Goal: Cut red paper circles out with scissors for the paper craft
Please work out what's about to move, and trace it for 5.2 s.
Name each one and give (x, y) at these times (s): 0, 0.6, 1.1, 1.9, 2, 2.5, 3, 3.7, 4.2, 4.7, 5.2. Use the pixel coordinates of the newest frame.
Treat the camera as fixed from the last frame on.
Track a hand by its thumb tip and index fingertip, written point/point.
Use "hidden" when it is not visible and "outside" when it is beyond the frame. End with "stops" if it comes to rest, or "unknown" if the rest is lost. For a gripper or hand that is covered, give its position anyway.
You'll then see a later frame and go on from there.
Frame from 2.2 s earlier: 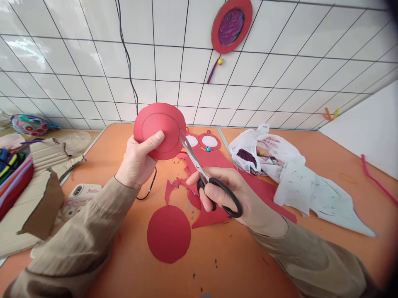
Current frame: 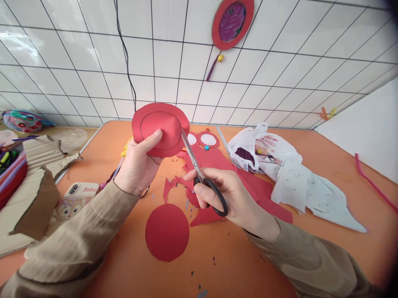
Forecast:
red paper circle with drawn inner ring: (160, 129) (161, 129) (160, 130) (160, 133) (170, 139) (191, 157) (189, 154) (166, 131) (169, 132) (169, 133) (165, 139)
black-handled scissors: (201, 174) (200, 174) (200, 176) (231, 155) (246, 142) (236, 142) (229, 141) (220, 167) (219, 167) (217, 168) (212, 171)
left hand: (162, 128)/(165, 123) (161, 128)/(162, 121) (161, 129)/(161, 122) (163, 133)/(162, 128) (173, 139)/(171, 134) (188, 148)/(192, 149) (191, 149)/(192, 147) (165, 133)/(164, 129) (169, 133)/(167, 131) (171, 134)/(170, 130) (165, 131)/(168, 131)
right hand: (189, 188)/(184, 184) (188, 189)/(186, 185) (190, 191)/(190, 189) (203, 176)/(209, 166) (209, 163)/(218, 152) (212, 162)/(216, 149) (209, 160)/(213, 152) (235, 187)/(208, 187) (231, 186)/(205, 185) (225, 188)/(204, 185) (218, 195)/(198, 185)

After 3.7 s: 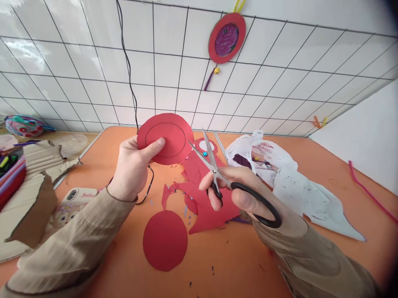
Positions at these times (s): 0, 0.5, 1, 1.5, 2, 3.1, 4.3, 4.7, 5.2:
red paper circle with drawn inner ring: (165, 138) (168, 140) (168, 141) (165, 146) stops
black-handled scissors: (217, 174) (216, 174) (214, 174) (210, 177) (207, 176) (210, 175) (210, 177) (210, 179) (210, 182)
left hand: (165, 140)/(164, 136) (169, 141)/(167, 138) (171, 142)/(170, 138) (165, 139)/(168, 139) (160, 133)/(173, 129) (163, 133)/(175, 130) (161, 135)/(166, 136) (160, 136)/(166, 137) (164, 138)/(165, 142)
right hand: (231, 194)/(206, 193) (227, 192)/(203, 191) (221, 195)/(202, 191) (215, 201)/(196, 191) (198, 195)/(191, 182) (199, 189)/(192, 179) (218, 210)/(201, 196) (222, 206)/(202, 198) (223, 211)/(199, 198)

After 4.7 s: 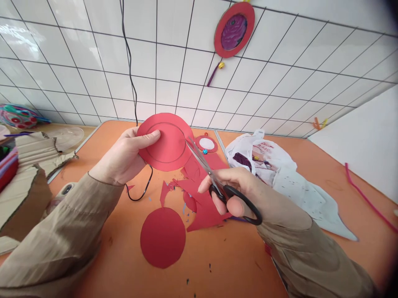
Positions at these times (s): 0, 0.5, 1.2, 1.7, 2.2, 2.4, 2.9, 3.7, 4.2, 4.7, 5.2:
left hand: (162, 130)/(167, 131) (165, 132)/(166, 137) (171, 148)/(171, 138) (175, 148)/(175, 142) (175, 146)/(174, 141) (175, 147)/(174, 141) (175, 146)/(175, 139) stops
right hand: (227, 206)/(203, 196) (228, 210)/(200, 196) (225, 212)/(199, 198) (221, 205)/(198, 195) (214, 198)/(196, 190) (207, 197)/(195, 188) (203, 194)/(194, 187) (202, 191)/(195, 186) (204, 191)/(200, 189) (210, 192)/(202, 192) (201, 191)/(202, 193)

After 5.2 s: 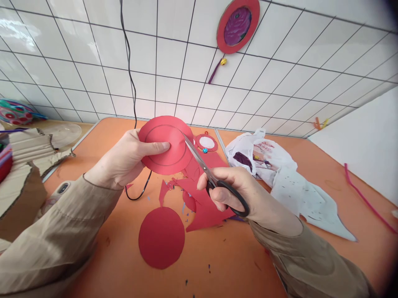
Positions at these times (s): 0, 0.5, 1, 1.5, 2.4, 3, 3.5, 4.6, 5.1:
red paper circle with drawn inner ring: (166, 145) (166, 144) (166, 144) (165, 145) (163, 143) (162, 142) (165, 148) (171, 136) (172, 139)
left hand: (175, 146)/(177, 135) (175, 142)/(175, 138) (173, 139)/(173, 136) (171, 137)/(171, 137) (169, 138)/(169, 133) (168, 137)/(167, 132) (172, 143)/(172, 138) (173, 137)/(173, 134) (181, 146)/(177, 137)
right hand: (203, 192)/(202, 194) (200, 193)/(203, 195) (202, 193)/(204, 196) (215, 198)/(203, 196) (212, 196)/(205, 197) (223, 202)/(203, 199) (219, 204)/(203, 201) (223, 186)/(203, 191) (219, 187)/(201, 190)

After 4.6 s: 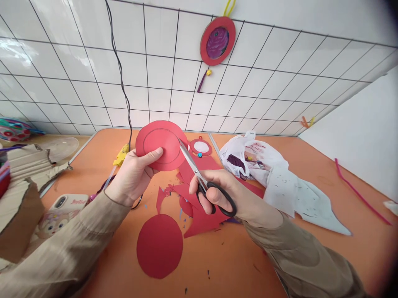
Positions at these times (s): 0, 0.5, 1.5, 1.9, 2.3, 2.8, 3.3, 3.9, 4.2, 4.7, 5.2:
red paper circle with drawn inner ring: (162, 146) (163, 149) (160, 151) stops
left hand: (164, 146)/(164, 144) (171, 154)/(168, 146) (160, 143)/(163, 145) stops

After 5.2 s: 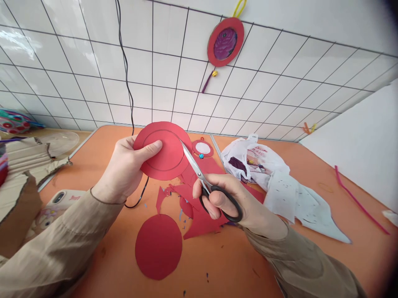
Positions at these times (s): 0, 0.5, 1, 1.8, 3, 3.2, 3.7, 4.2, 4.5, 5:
right hand: (209, 194)/(196, 200) (213, 203)/(199, 203) (216, 203)/(200, 205) (213, 197)/(197, 204) (211, 194)/(197, 202) (210, 193)/(198, 203) (209, 191)/(197, 202) (210, 199)/(197, 203) (211, 194)/(197, 203) (210, 194)/(197, 202)

